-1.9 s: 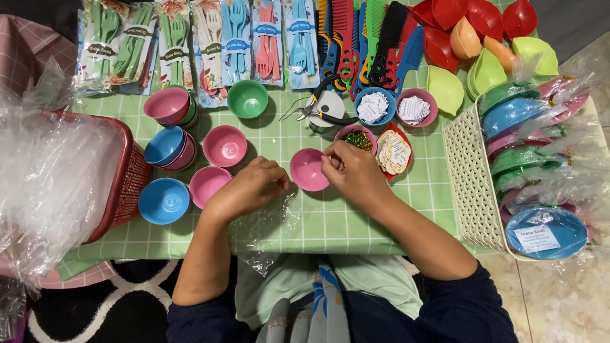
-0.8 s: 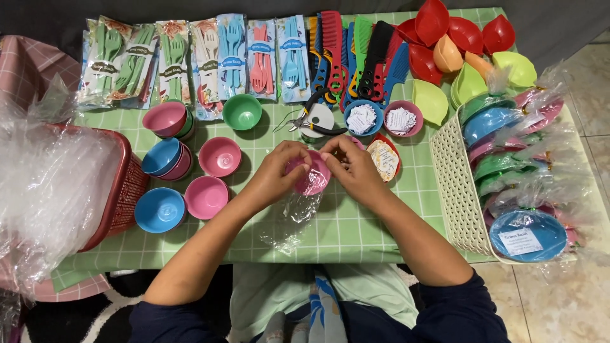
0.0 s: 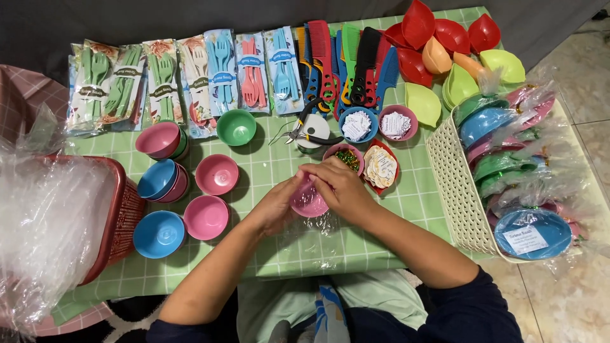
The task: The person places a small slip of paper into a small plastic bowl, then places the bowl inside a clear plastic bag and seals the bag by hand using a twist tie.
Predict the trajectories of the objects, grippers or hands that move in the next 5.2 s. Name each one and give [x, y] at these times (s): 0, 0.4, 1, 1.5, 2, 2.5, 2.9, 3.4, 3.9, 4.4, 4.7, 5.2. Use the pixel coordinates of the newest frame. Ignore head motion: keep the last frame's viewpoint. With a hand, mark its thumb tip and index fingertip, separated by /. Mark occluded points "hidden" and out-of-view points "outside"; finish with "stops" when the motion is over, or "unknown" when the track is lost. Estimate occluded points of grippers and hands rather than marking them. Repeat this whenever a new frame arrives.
small pink plastic bowl: [309, 195] [310, 192] [306, 188] [308, 186] [309, 185] [303, 181] [295, 185] [306, 167] [304, 208] [295, 216] [299, 213] [298, 205]
clear plastic bag: [315, 215] [315, 215] [311, 213] [312, 212] [311, 210] [310, 207] [298, 216] [319, 205] [305, 228] [296, 211] [300, 210] [300, 204]
small white paper slip: hidden hidden hidden [331, 143] [304, 171] [304, 178] [304, 185] [308, 171] [307, 206] [297, 210] [302, 207] [301, 202]
left hand: [305, 169]/[321, 176] [305, 181]/[317, 181] [303, 180]/[311, 178] [291, 167]/[311, 169] [293, 162]/[312, 165] [283, 165]/[304, 163] [283, 164]/[310, 163] [278, 171]/[284, 157] [285, 179]/[286, 177] [289, 174]/[292, 174] [285, 172]/[290, 149] [296, 173]/[308, 175]
right hand: [315, 177]/[301, 169] [317, 172]/[306, 164] [356, 134]/[363, 129] [341, 138]/[337, 134] [316, 168]/[307, 169] [320, 163]/[310, 160] [316, 177]/[313, 174] [330, 150]/[330, 149] [325, 166]/[316, 172] [310, 197]/[307, 202] [314, 195]/[313, 192] [315, 182]/[317, 178]

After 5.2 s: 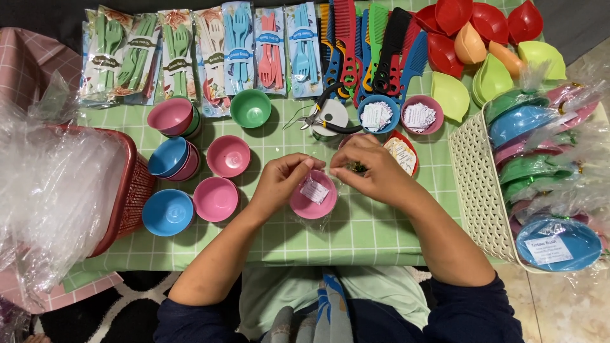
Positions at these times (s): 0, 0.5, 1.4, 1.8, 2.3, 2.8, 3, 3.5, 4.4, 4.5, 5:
small pink plastic bowl: [313, 195] [322, 174] [326, 183] [324, 189] [321, 198] [320, 184] [327, 198] [327, 202] [324, 209] [325, 209] [326, 214]
clear plastic bag: [314, 193] [322, 165] [324, 169] [323, 178] [320, 182] [327, 173] [336, 185] [340, 191] [336, 198] [336, 198] [336, 203]
small white paper slip: [315, 191] [320, 171] [324, 184] [321, 190] [319, 202] [316, 187] [320, 199] [321, 200] [320, 207] [320, 208] [322, 212]
left hand: [311, 161]/[323, 163] [306, 157]/[303, 153] [296, 150]/[312, 149] [300, 154]/[320, 154] [294, 151]/[313, 150] [320, 169]/[326, 156] [332, 189]/[338, 172] [325, 172]/[330, 171] [329, 171]/[334, 172] [329, 174]/[333, 176] [332, 180]/[333, 188]
right hand: [331, 171]/[333, 167] [336, 143]/[333, 141] [353, 133]/[344, 143] [342, 138]/[333, 151] [341, 141]/[334, 147] [399, 114]/[363, 118] [348, 149]/[340, 136] [342, 166]/[340, 160] [343, 166]/[334, 172] [342, 166]/[335, 174] [343, 173]/[338, 177]

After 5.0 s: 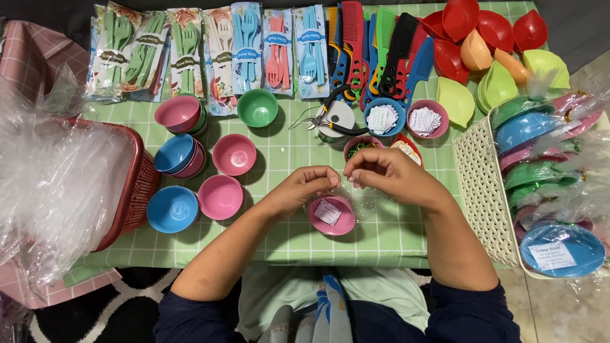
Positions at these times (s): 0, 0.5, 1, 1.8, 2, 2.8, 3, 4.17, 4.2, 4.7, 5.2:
small pink plastic bowl: [332, 215] [333, 216] [338, 211] [336, 189] [337, 190] [330, 195] [334, 194] [326, 198] [326, 198] [336, 196] [335, 196]
clear plastic bag: [342, 204] [343, 204] [346, 202] [334, 181] [334, 181] [331, 186] [334, 186] [325, 190] [325, 190] [335, 189] [334, 190]
small white paper slip: [328, 212] [327, 215] [335, 210] [333, 188] [333, 189] [330, 198] [335, 195] [325, 195] [325, 195] [337, 192] [336, 193]
left hand: [339, 182]/[338, 189] [341, 186]/[339, 194] [339, 184]/[337, 183] [322, 164]/[324, 167] [320, 166]/[324, 165] [331, 170]/[333, 160] [332, 172]/[332, 164] [317, 165]/[318, 172] [317, 164]/[319, 172] [328, 173]/[330, 165] [329, 174]/[327, 173]
right hand: [350, 174]/[345, 178] [350, 180]/[347, 178] [350, 173]/[342, 161] [332, 162]/[333, 157] [335, 160]/[335, 155] [339, 157]/[340, 153] [338, 158]/[341, 152] [325, 171]/[326, 169] [326, 171]/[326, 169] [339, 163]/[335, 160] [341, 163]/[333, 160]

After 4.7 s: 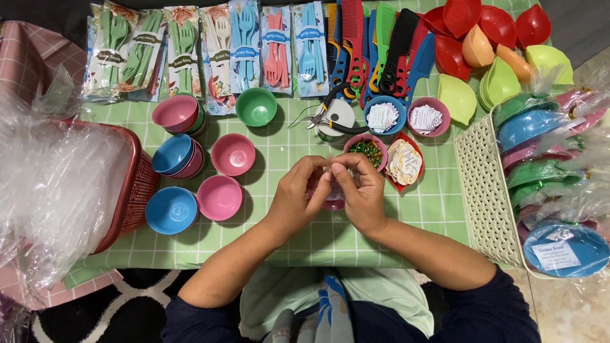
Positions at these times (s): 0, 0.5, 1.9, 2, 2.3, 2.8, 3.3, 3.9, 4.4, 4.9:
small pink plastic bowl: [335, 196] [334, 197] [332, 199] [332, 199] [326, 199] [326, 196] [324, 196] [320, 192] [322, 191] [326, 191]
clear plastic bag: [334, 190] [333, 190] [331, 190] [331, 190] [324, 191] [323, 190] [321, 188] [320, 187] [322, 184] [326, 185]
small white paper slip: [335, 192] [335, 193] [333, 196] [333, 196] [325, 197] [319, 196] [320, 194] hidden hidden hidden
left hand: [327, 174]/[328, 165] [327, 174]/[326, 173] [328, 180]/[318, 176] [327, 179]/[317, 176] [322, 174]/[317, 176] [313, 169]/[313, 175] [309, 170]/[316, 176] [324, 182]/[321, 175] [328, 177]/[322, 167] [324, 177]/[322, 172]
right hand: [338, 163]/[334, 160] [339, 163]/[332, 160] [334, 167]/[325, 165] [338, 167]/[330, 164] [330, 171]/[328, 166] [322, 179]/[324, 179] [327, 175]/[324, 177] [322, 179]/[327, 173] [331, 166]/[329, 164] [329, 167]/[326, 164]

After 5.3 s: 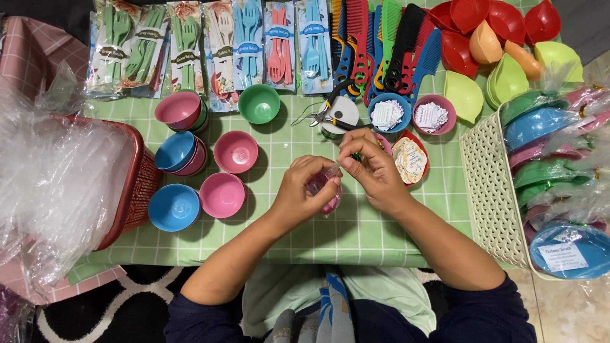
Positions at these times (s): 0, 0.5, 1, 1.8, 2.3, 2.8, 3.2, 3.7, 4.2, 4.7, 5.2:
small pink plastic bowl: [327, 192] [328, 197] [332, 184] [334, 213] [334, 210] [332, 213] [339, 208] [335, 202] [337, 182] [333, 194] [330, 193]
clear plastic bag: [328, 184] [333, 185] [332, 174] [346, 201] [344, 199] [343, 199] [347, 195] [338, 194] [335, 177] [331, 187] [327, 188]
small white paper slip: hidden [323, 201] [327, 189] [323, 216] [323, 214] [321, 216] [329, 215] [330, 201] [335, 187] [333, 196] [332, 196]
left hand: [338, 181]/[338, 174] [327, 168]/[335, 166] [307, 153]/[308, 153] [340, 185]/[351, 185] [341, 177]/[345, 180] [337, 183]/[339, 188] [348, 188]/[346, 173] [340, 176]/[342, 172] [319, 164]/[320, 164] [316, 164]/[318, 166] [312, 161]/[314, 169]
right hand: [343, 158]/[339, 161] [349, 169]/[340, 131] [355, 142]/[351, 140] [354, 171]/[347, 169] [357, 165]/[347, 169] [356, 174]/[347, 168] [355, 167]/[351, 169] [351, 166]/[346, 167] [330, 171]/[332, 159] [330, 165]/[328, 162] [321, 170]/[327, 165]

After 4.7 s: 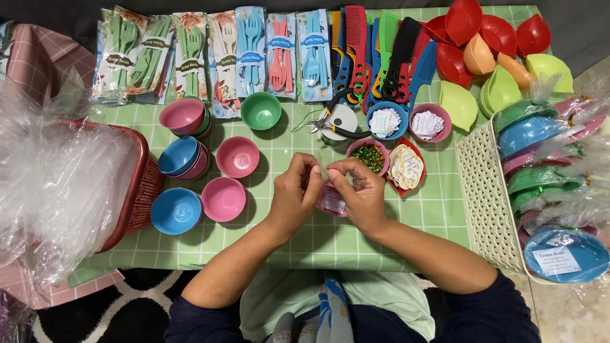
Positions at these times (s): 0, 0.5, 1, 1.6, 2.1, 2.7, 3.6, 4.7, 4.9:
small pink plastic bowl: [333, 198] [330, 198] [330, 195] [323, 189] [331, 204] [329, 192] [332, 194] [325, 199] [325, 199]
left hand: [316, 168]/[318, 171] [313, 166]/[314, 174] [323, 168]/[329, 163] [330, 171]/[331, 159] [333, 178]/[334, 171] [320, 172]/[319, 175] [336, 181]/[330, 177] [320, 170]/[317, 179] [319, 169]/[317, 178]
right hand: [330, 170]/[327, 167] [321, 174]/[327, 170] [329, 170]/[330, 166] [342, 162]/[339, 156] [337, 165]/[348, 143] [330, 169]/[330, 169] [343, 163]/[335, 172] [329, 175]/[328, 175] [328, 174]/[326, 176]

